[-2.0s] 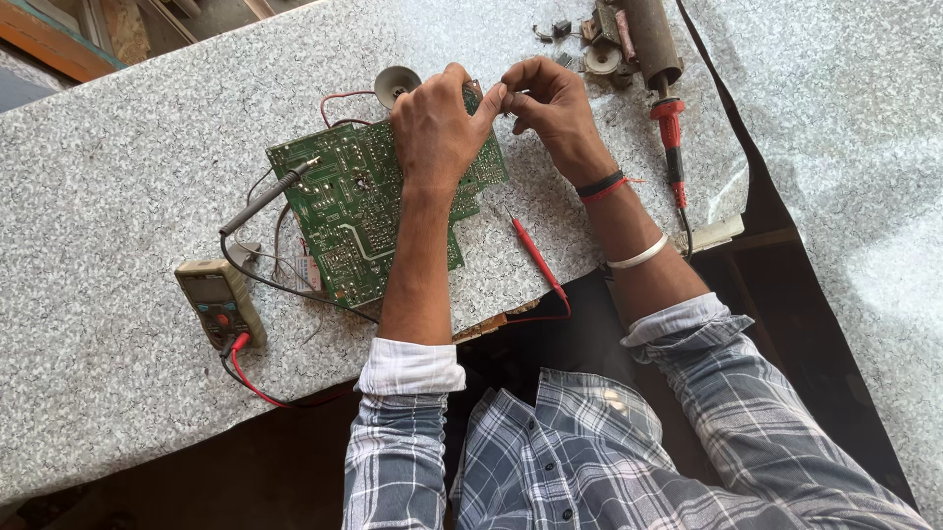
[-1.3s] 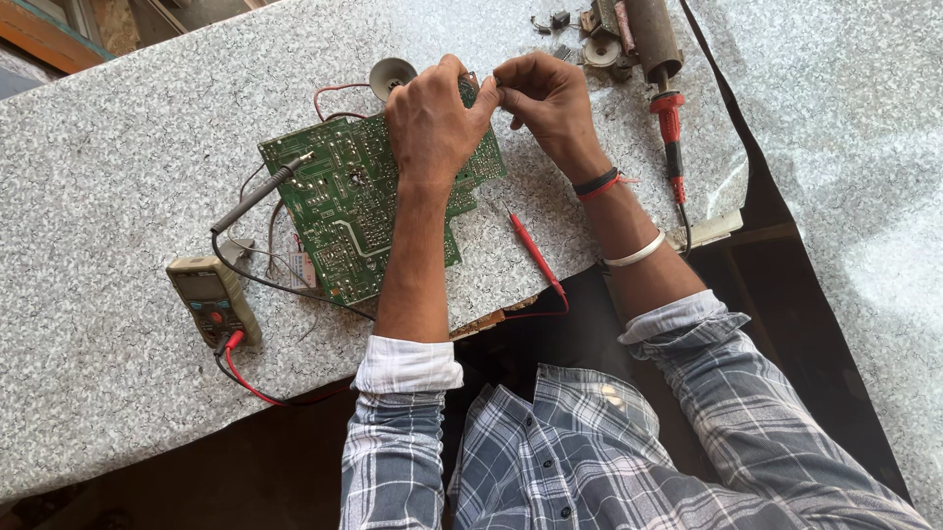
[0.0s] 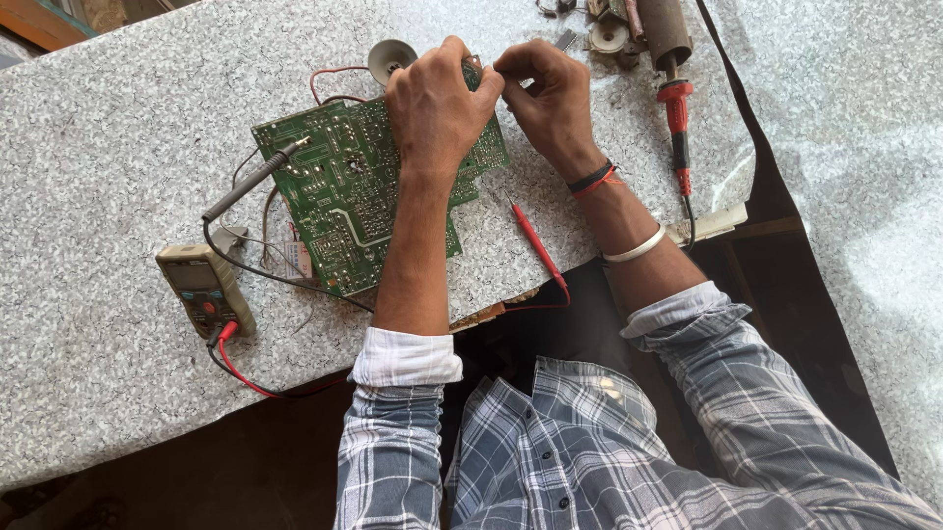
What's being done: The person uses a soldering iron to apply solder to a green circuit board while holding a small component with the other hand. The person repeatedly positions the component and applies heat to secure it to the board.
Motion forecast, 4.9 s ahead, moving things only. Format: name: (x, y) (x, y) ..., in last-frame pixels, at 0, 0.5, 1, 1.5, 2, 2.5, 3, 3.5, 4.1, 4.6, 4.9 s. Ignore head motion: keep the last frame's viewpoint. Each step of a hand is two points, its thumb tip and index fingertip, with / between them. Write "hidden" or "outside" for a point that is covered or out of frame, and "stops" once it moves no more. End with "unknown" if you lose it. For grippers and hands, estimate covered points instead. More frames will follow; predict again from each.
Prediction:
left hand: (493, 71)/(464, 71) (487, 66)/(464, 73) (470, 51)/(461, 76) (469, 52)/(457, 64) (488, 55)/(461, 66) (500, 64)/(463, 73) (474, 47)/(460, 71) (474, 51)/(453, 68) (470, 56)/(454, 72) (480, 46)/(463, 68) (487, 46)/(470, 66)

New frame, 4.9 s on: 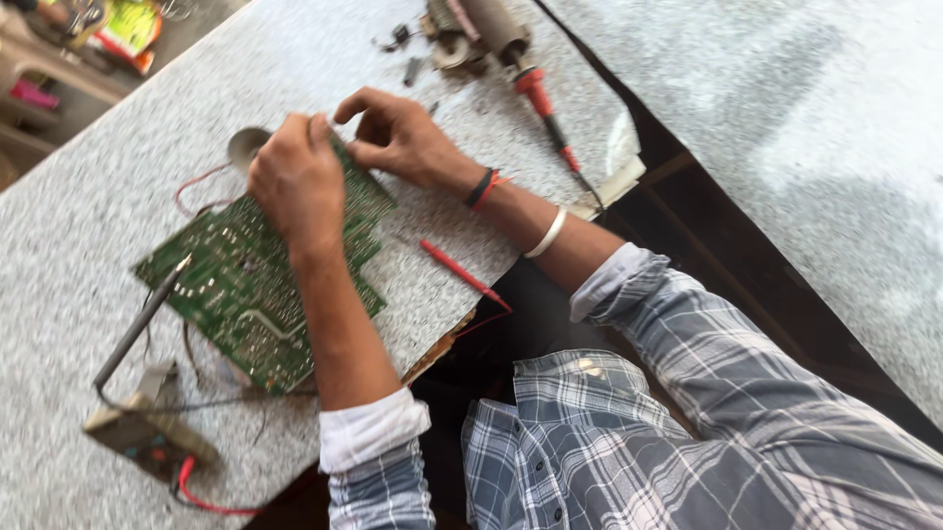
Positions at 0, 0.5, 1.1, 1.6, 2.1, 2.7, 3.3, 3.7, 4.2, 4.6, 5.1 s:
small electronic component with metal leads: (333, 125) (338, 125) (339, 129) (340, 131) (333, 140) (329, 146) (327, 141) hidden hidden hidden hidden
left hand: (318, 115)/(313, 138) (320, 116)/(320, 141) (330, 119)/(327, 135) (325, 116)/(319, 131) (317, 123)/(316, 144) (312, 121)/(311, 146) (315, 123)/(308, 140) (323, 123)/(320, 145) (310, 140)/(318, 149) (302, 150)/(313, 161) (311, 125)/(307, 136)
right hand: (351, 147)/(340, 120) (358, 144)/(345, 119) (374, 99)/(369, 89) (352, 142)/(349, 132) (340, 149)/(333, 117) (329, 156)/(336, 145) (329, 146)/(331, 144) (332, 137)/(345, 142) (335, 151)/(344, 151) (335, 150)/(345, 149) (334, 152)/(331, 148)

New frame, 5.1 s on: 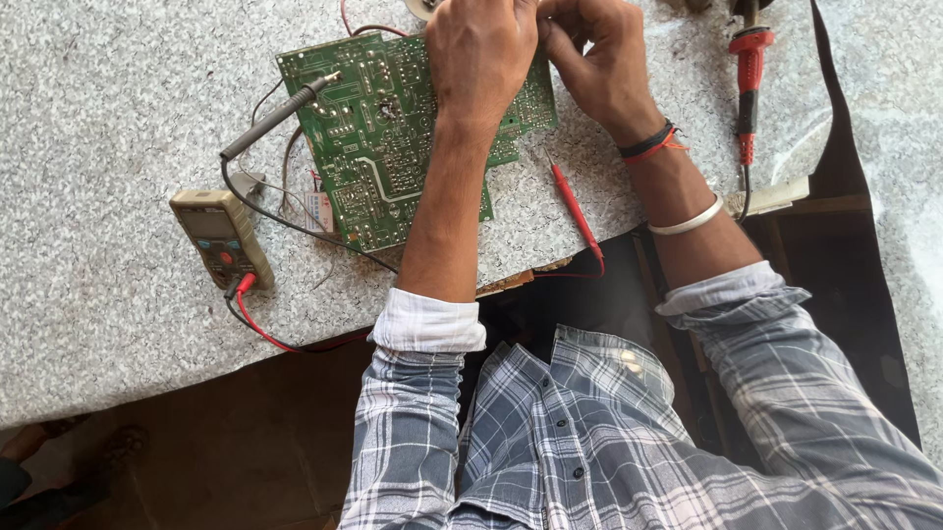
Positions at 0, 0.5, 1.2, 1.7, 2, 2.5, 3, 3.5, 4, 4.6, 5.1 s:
right hand: (539, 24)/(538, 17) (547, 17)/(548, 9) (541, 16)/(544, 9) (532, 17)/outside (547, 2)/outside (537, 17)/(544, 7) (532, 21)/(539, 8) (546, 1)/outside outside outside (547, 7)/outside

